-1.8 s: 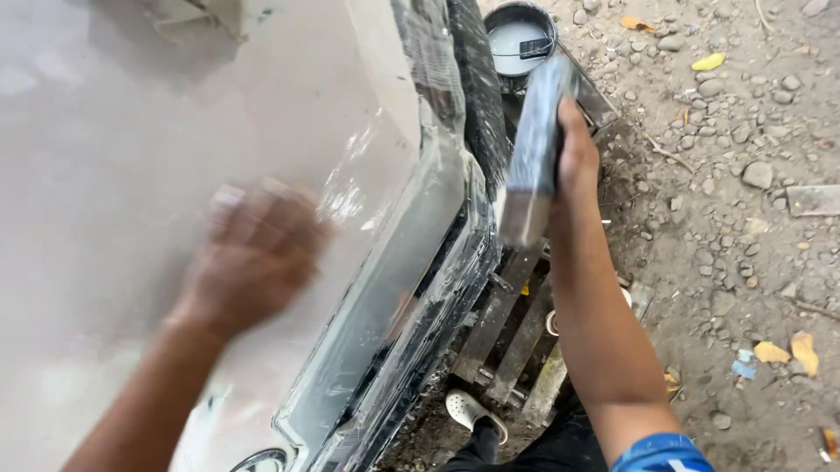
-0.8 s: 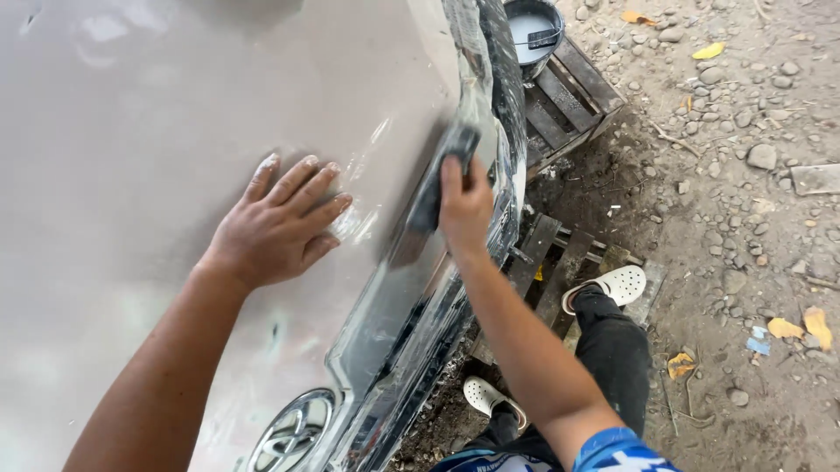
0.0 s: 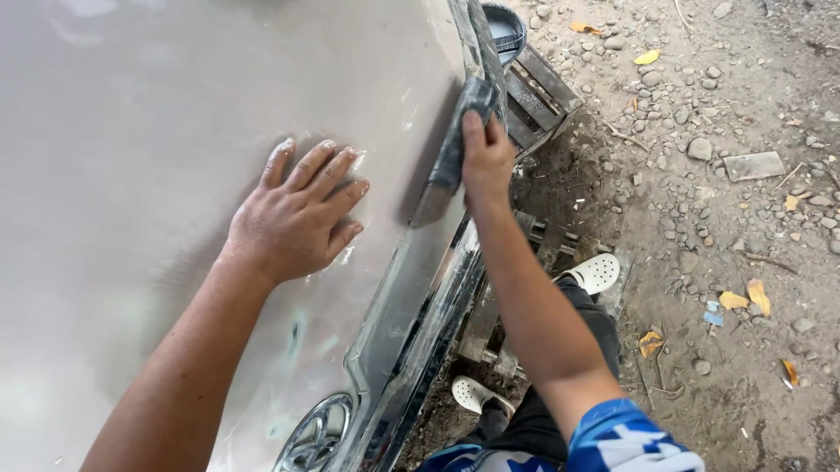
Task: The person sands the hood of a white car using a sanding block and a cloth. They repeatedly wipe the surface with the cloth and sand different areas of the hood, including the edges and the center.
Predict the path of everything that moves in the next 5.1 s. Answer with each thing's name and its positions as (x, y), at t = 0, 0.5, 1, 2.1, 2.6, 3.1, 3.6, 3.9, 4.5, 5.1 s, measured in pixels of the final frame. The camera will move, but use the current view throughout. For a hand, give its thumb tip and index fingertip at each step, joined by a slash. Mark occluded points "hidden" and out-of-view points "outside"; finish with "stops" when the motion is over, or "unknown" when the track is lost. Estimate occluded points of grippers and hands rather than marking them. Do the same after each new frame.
sanding block wrapped in sandpaper: (453, 151) (437, 196) (421, 242) (513, 242) (447, 254) (435, 240) (412, 276) (402, 298) (417, 263) (394, 328)
left hand: (358, 226)/(359, 188) (356, 221)/(358, 183) (358, 221)/(360, 179) (480, 150)/(488, 112) (396, 298)/(402, 266) (357, 255)/(347, 212) (352, 255)/(343, 207) (354, 243)/(347, 197) (353, 248)/(350, 202) (352, 240)/(348, 196)
right hand: (472, 121)/(462, 121) (451, 167)/(447, 161) (436, 213)/(435, 192) (530, 206)/(515, 192) (458, 217)/(472, 192) (442, 201)/(462, 189) (416, 240)/(434, 216) (404, 270)/(418, 244) (413, 244)/(428, 219) (398, 287)/(409, 259)

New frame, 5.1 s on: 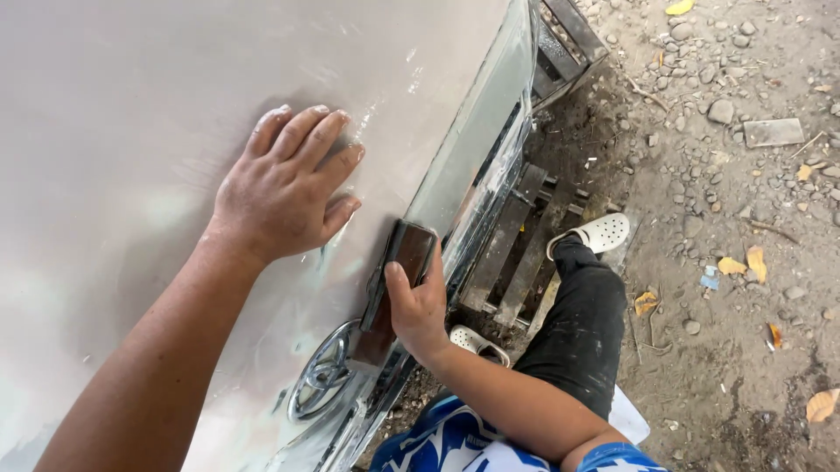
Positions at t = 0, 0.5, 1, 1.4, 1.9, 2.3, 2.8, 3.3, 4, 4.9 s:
sanding block wrapped in sandpaper: (392, 294) (408, 244) (463, 139) (460, 139) (503, 74) (594, 191) (624, 246) (613, 265) (671, 309) (837, 179)
left hand: (354, 197)/(353, 149) (357, 205)/(355, 155) (357, 208)/(358, 161) (355, 209)/(358, 161) (343, 225)/(351, 181) (435, 315)/(410, 262) (567, 107)/(532, 50) (514, 199)/(496, 154) (495, 266)/(452, 255) outside
right hand: (399, 251)/(412, 223) (415, 213)/(439, 187) (475, 98)/(497, 88) (472, 98)/(513, 84) (503, 27)/(514, 16) (615, 159)/(594, 157) (637, 221)/(612, 205) (618, 236)/(606, 225) (679, 279)/(658, 260) (820, 159)/(801, 166)

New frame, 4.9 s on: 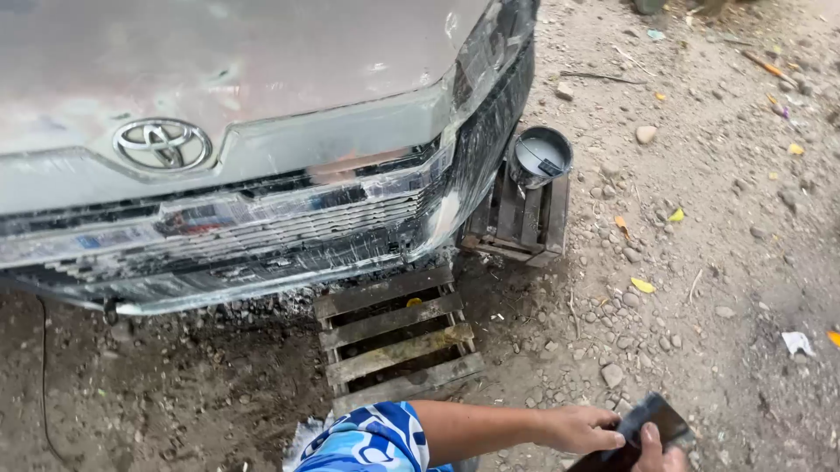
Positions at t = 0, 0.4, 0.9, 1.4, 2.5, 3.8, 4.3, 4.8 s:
sanding block wrapped in sandpaper: (635, 438) (643, 354) (561, 250) (543, 226) (545, 252) (528, 286) (505, 244) (473, 183)
wet gray cloth: hidden hidden hidden hidden (569, 86) (557, 133) outside (307, 34)
left hand: (621, 445)/(623, 427) (665, 372)/(625, 328) (564, 246)/(547, 243) (542, 218)/(530, 224) (550, 249)/(529, 261) (539, 288)/(512, 297) unknown
right hand: (649, 425)/(641, 427) (666, 361)/(656, 339) (603, 269)/(580, 259) (544, 141)/(538, 140) (588, 104)/(584, 100) (564, 119)/(544, 123) outside (332, 76)/(300, 65)

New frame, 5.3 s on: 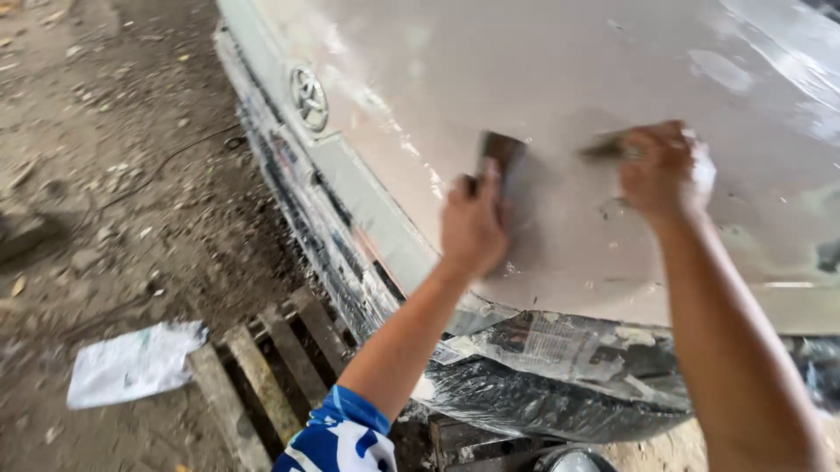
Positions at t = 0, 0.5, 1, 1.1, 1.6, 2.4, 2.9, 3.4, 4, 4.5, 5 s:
sanding block wrapped in sandpaper: (495, 177) (456, 174) (413, 105) (381, 91) (426, 138) (398, 108) (399, 92) (394, 121) (401, 144) (383, 66) (406, 109)
wet gray cloth: (627, 147) (618, 132) (488, 91) (529, 89) (526, 101) (522, 106) (522, 105) (522, 101) (513, 102) (519, 109) (526, 111)
left hand: (499, 200)/(487, 161) (466, 188)/(436, 148) (430, 125)/(401, 101) (407, 106)/(374, 89) (436, 144)/(405, 119) (418, 131)/(388, 100) (410, 107)/(379, 79) (413, 136)/(381, 108) (414, 147)/(379, 122) (403, 96)/(378, 66) (414, 118)/(383, 92)
right hand: (630, 157)/(624, 146) (596, 132)/(612, 126) (480, 104)/(485, 87) (513, 98)/(517, 87) (520, 110)/(526, 100) (516, 114)/(522, 103) (517, 112)/(524, 102) (516, 105)/(521, 96) (504, 106)/(513, 96) (511, 114)/(519, 106) (515, 115)/(524, 107)

